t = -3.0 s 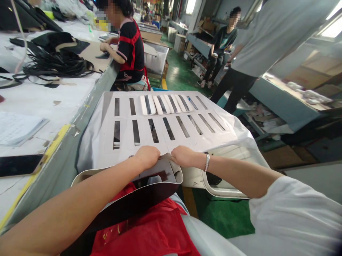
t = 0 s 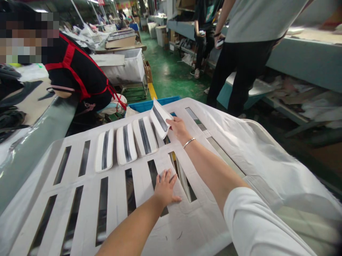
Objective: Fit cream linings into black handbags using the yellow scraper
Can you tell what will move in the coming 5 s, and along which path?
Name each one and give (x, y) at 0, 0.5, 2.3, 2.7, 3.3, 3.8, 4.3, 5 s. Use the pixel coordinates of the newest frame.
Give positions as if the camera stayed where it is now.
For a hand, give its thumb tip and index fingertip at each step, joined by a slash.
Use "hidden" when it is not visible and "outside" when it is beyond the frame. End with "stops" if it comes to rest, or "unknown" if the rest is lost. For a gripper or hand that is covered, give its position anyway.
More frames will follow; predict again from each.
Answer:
cream and black striped lining: (161, 119) (178, 128) (131, 225) stops
cream and black striped lining: (127, 144) (127, 144) (135, 144) (114, 128) (52, 221) (66, 250) (65, 246) (65, 246)
cream and black striped lining: (105, 150) (105, 150) (105, 150) (105, 150) (105, 150) (105, 150) (114, 149) (8, 116)
left hand: (182, 200)/(176, 175) (189, 213)/(185, 185) (129, 186)/(133, 173) (134, 185)/(135, 171) unknown
right hand: (164, 121)/(165, 125) (181, 126)/(184, 128) (136, 158)/(139, 160) (119, 131)/(124, 135) (80, 233)/(88, 229) outside/(81, 255) (115, 161)/(117, 164) (48, 126)/(46, 129)

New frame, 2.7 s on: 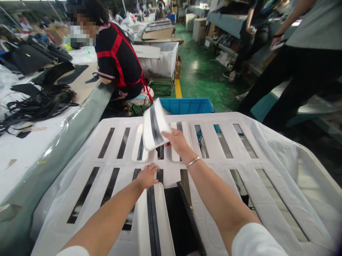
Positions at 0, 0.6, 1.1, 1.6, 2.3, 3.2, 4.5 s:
cream and black striped lining: (156, 125) (99, 196) (102, 223) (103, 219) stops
cream and black striped lining: (141, 146) (141, 146) (141, 146) (140, 142) (79, 104) (45, 240) (69, 219)
right hand: (162, 131)/(165, 135) (116, 215)/(122, 213) (108, 240)/(114, 233) (142, 154)/(143, 157) (122, 119)/(119, 122) (155, 161)/(154, 162) (177, 146)/(185, 142)

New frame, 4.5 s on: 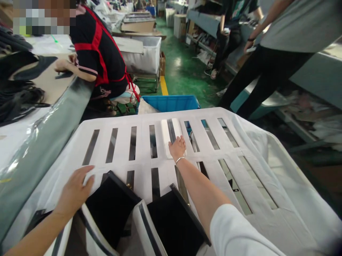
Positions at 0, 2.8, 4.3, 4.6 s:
cream and black striped lining: (152, 229) hidden outside outside
cream and black striped lining: (173, 137) outside stops

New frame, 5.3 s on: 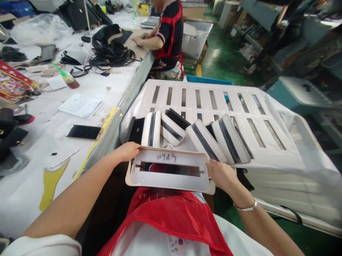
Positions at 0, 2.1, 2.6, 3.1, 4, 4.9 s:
black handbag shell with white numbered insert: (169, 169) (162, 174) (161, 174) (162, 175) (162, 167) (164, 172)
right hand: (207, 163)/(209, 168) (203, 175)/(211, 182) (209, 177)/(210, 183) (209, 179)/(212, 183) (213, 177)/(214, 185) (212, 178)/(212, 184)

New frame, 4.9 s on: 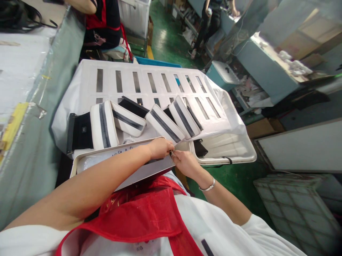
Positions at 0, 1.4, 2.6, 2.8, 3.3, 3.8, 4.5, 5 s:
black handbag shell with white numbered insert: (126, 167) (123, 171) (132, 164) (132, 165) (131, 163) (130, 165) (125, 170) (124, 171)
left hand: (168, 152)/(172, 153) (149, 138)/(154, 135) (82, 196)/(80, 210) (81, 196)/(81, 210) (82, 194)/(80, 211) (73, 177)/(73, 190) (76, 187)/(78, 190) (76, 179)/(75, 193)
right hand: (173, 156)/(174, 161) (168, 152)/(171, 154) (169, 152)/(173, 157) (169, 152)/(173, 157) (169, 151)/(172, 156) (163, 154)/(172, 157) (171, 153)/(172, 156) (170, 154)/(171, 157)

